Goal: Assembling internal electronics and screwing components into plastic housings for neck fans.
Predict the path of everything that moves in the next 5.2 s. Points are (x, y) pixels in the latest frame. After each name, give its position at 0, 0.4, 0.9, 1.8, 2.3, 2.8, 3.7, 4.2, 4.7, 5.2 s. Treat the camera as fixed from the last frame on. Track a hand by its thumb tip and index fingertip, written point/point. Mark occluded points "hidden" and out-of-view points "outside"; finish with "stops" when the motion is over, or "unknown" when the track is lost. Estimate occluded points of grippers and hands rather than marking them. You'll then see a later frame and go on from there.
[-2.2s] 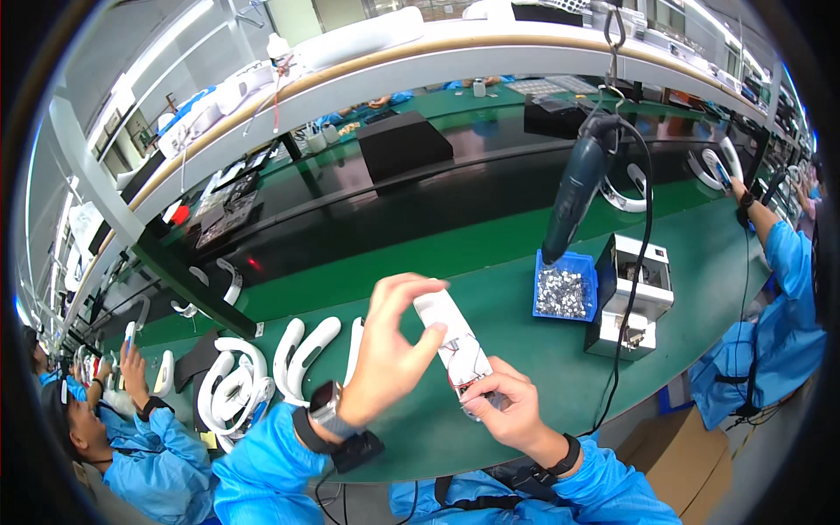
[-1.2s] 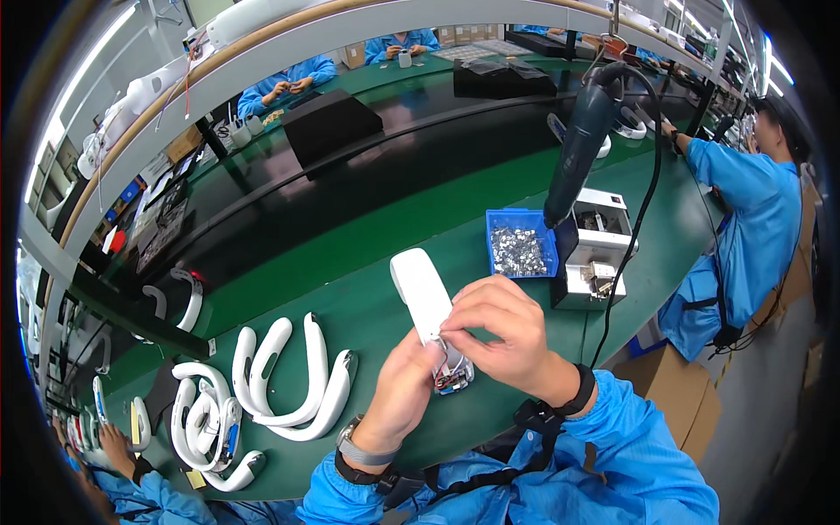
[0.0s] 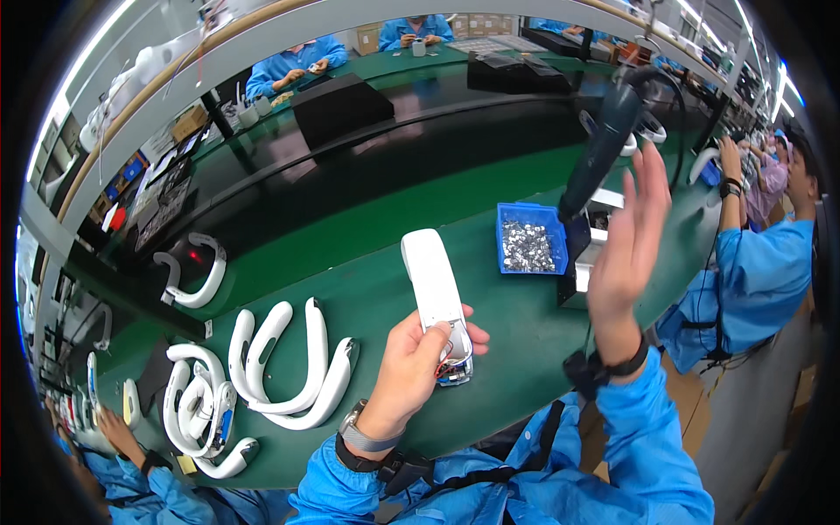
white neck fan housing: (436, 299) (440, 290) (470, 282) (469, 282) (460, 285) (471, 322) (473, 276) stops
dark electric screwdriver: (602, 144) (655, 177) (676, 260) (667, 179) (616, 201) (559, 202) (696, 241) (678, 253) (684, 260) (670, 241)
left hand: (445, 323)/(468, 309) (439, 317)/(462, 307) (468, 301)/(489, 298) (464, 300)/(492, 299) (464, 297)/(487, 298) (458, 305)/(468, 297) (504, 322)/(493, 293) stops
right hand: (618, 205)/(638, 150) (629, 165)/(626, 139) (641, 246)/(658, 230) (735, 180)/(588, 124) (667, 222)/(531, 149) (668, 231)/(461, 187) (729, 264)/(671, 209) (706, 280)/(651, 230) (711, 289)/(660, 234) (704, 258)/(650, 220)

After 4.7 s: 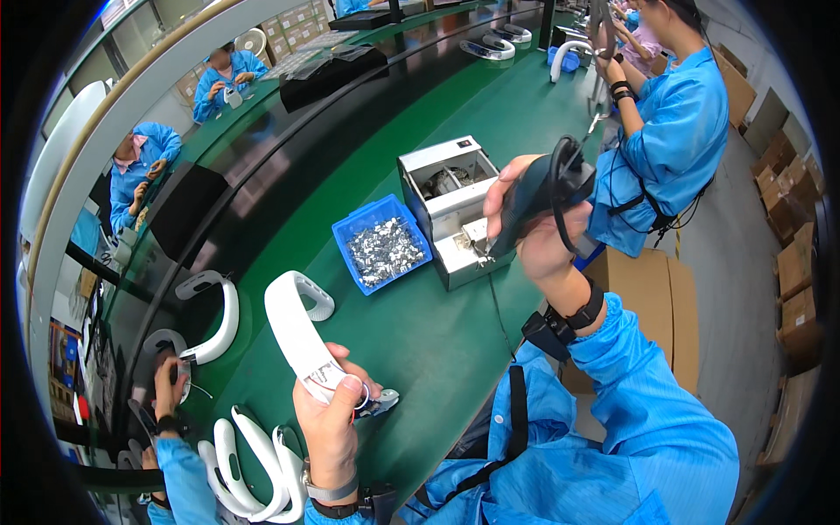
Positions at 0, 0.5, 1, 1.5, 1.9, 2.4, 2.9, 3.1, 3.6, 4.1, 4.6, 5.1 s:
white neck fan housing: (306, 341) (306, 340) (322, 330) (317, 326) (317, 326) (310, 325) (311, 324) (304, 349) (291, 457) (257, 452) (263, 417) (266, 403)
dark electric screwdriver: (538, 194) (507, 178) (291, 291) (151, 423) (154, 417) (115, 442) (123, 376) (260, 210) (212, 241) stops
left hand: (354, 374)/(340, 349) (355, 372)/(342, 347) (377, 364)/(362, 337) (378, 366)/(362, 337) (381, 365)/(365, 339) (378, 364)/(359, 340) (363, 362)/(348, 333) (318, 380)/(310, 346) (239, 500)/(212, 460) (239, 493)/(226, 478) (245, 465)/(239, 451) (239, 438)/(228, 433)
right hand: (596, 212)/(498, 173) (568, 176)/(480, 163) (684, 107)/(377, 78) (457, 199)/(181, 230) (451, 185)/(181, 229) (227, 293)/(160, 314) (319, 146)/(184, 245) (361, 125)/(321, 74) (338, 468)/(294, 423) (292, 451)/(271, 424) (295, 421)/(280, 394) (295, 411)/(284, 384)

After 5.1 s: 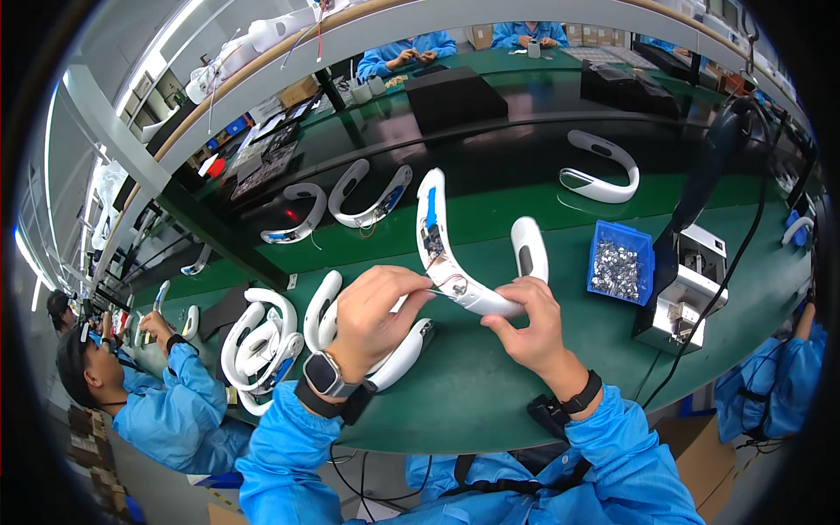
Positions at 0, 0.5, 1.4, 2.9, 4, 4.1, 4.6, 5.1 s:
left hand: (424, 299)/(428, 288) (435, 280)/(429, 276) (443, 297)/(443, 286) (446, 279)/(436, 271) (445, 274)/(468, 274) (448, 274)/(472, 270) (449, 280)/(474, 276) (451, 285)/(475, 281)
right hand: (483, 320)/(502, 295) (492, 313)/(507, 302) (484, 322)/(504, 306) (486, 320)/(498, 308) (470, 339)/(490, 318) (473, 337)/(493, 315) (471, 342)/(492, 320) (471, 344)/(493, 320)

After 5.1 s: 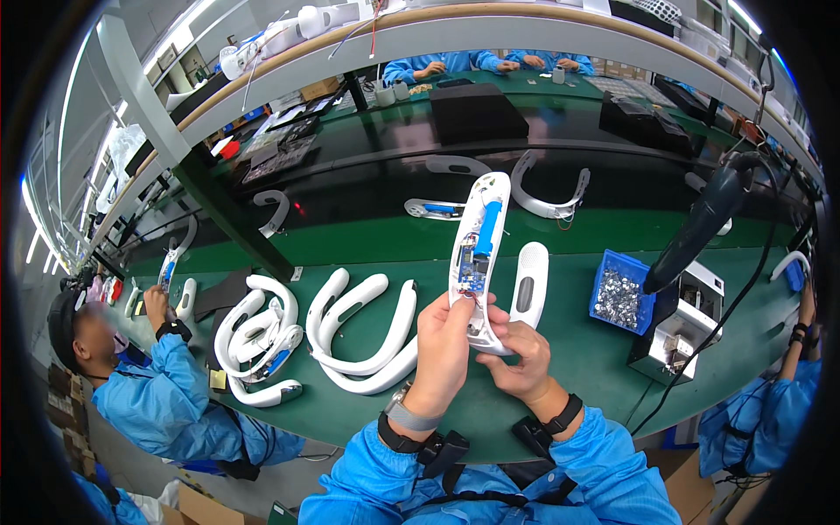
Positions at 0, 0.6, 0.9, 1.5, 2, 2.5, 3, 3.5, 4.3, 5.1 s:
white neck fan housing: (484, 324) (482, 322) (488, 325) (505, 310) (461, 283) (560, 246) (569, 273) (564, 252) (525, 215) (554, 202)
white neck fan housing: (441, 197) (441, 197) (441, 197) (441, 197) (441, 197) (441, 197) (600, 171) (559, 160) (703, 19) (704, 30)
left hand: (465, 296)/(487, 295) (460, 297)/(484, 298) (450, 301)/(474, 301) (452, 300)/(443, 268) (415, 265)/(412, 255) (491, 207)/(505, 208) (591, 197)/(587, 191) (519, 185)/(514, 181) (575, 46)/(579, 12) (652, 14)/outside
right hand: (475, 356)/(501, 334) (472, 358)/(500, 337) (468, 364)/(489, 343) (472, 351)/(488, 330) (506, 319)/(521, 285) (562, 286)/(544, 271) (566, 288)/(549, 285) (572, 276)/(556, 273) (524, 227)/(538, 212) (513, 286)/(514, 269)

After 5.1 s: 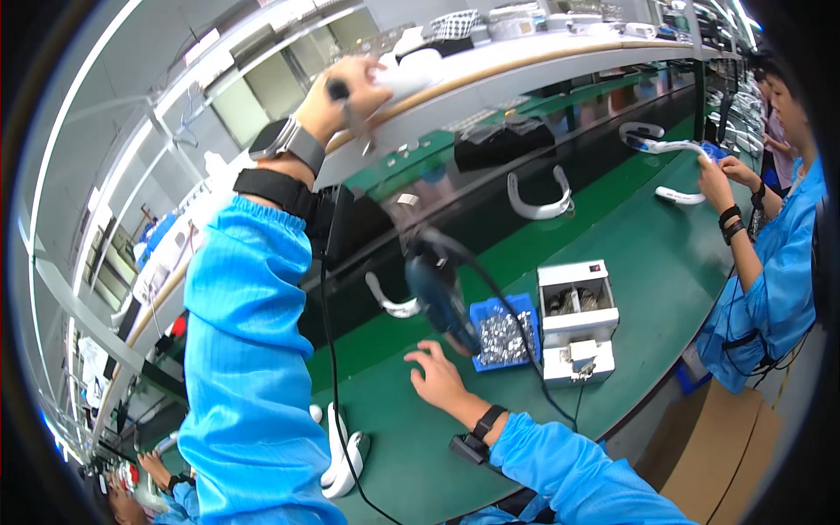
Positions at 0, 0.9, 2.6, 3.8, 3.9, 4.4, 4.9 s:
white neck fan housing: hidden (260, 376) (411, 414) (418, 395) stops
small metal clip: hidden hidden hidden hidden hidden (497, 340) (428, 415)
left hand: (381, 89)/(382, 68) (261, 385)/(259, 375) (385, 411)/(373, 395) (419, 407)/(444, 400) (423, 411)/(445, 399) (428, 410)/(450, 397) (420, 411)/(443, 394)
right hand: (416, 372)/(410, 358) (414, 395)/(405, 372) (417, 456)/(428, 418) (507, 356)/(506, 351) (508, 343)/(510, 338) (501, 339)/(504, 338) (442, 417)/(439, 411)

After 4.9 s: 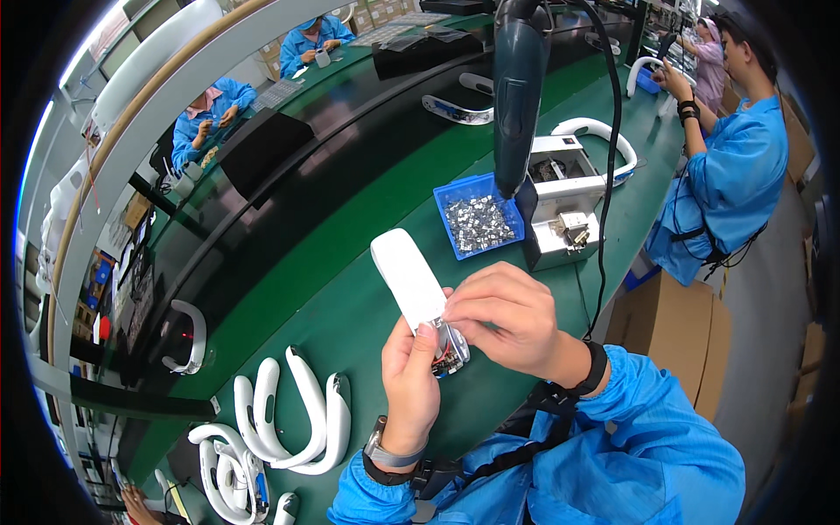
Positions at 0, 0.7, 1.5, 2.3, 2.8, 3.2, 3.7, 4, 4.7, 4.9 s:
dark electric screwdriver: (517, 98) (517, 98) (640, 182) (618, 168) (561, 120) (494, 150) (467, 151) (470, 152) (443, 150) (438, 161)
white neck fan housing: (416, 295) (415, 296) (412, 290) (426, 282) (430, 292) (453, 326) stops
left hand: (424, 320)/(439, 293) (421, 320)/(442, 300) (410, 310)/(436, 304) (425, 302)/(449, 292) (436, 301)/(460, 290) (438, 301)/(460, 287) (438, 302)/(463, 291) stops
right hand: (456, 319)/(457, 311) (474, 308)/(468, 289) (614, 170)/(618, 143) (593, 162)/(591, 140) (592, 102)/(458, 128) (602, 167)/(377, 119) (586, 167)/(354, 110) (604, 161)/(357, 131) (632, 182)/(325, 198) (649, 197)/(318, 199)

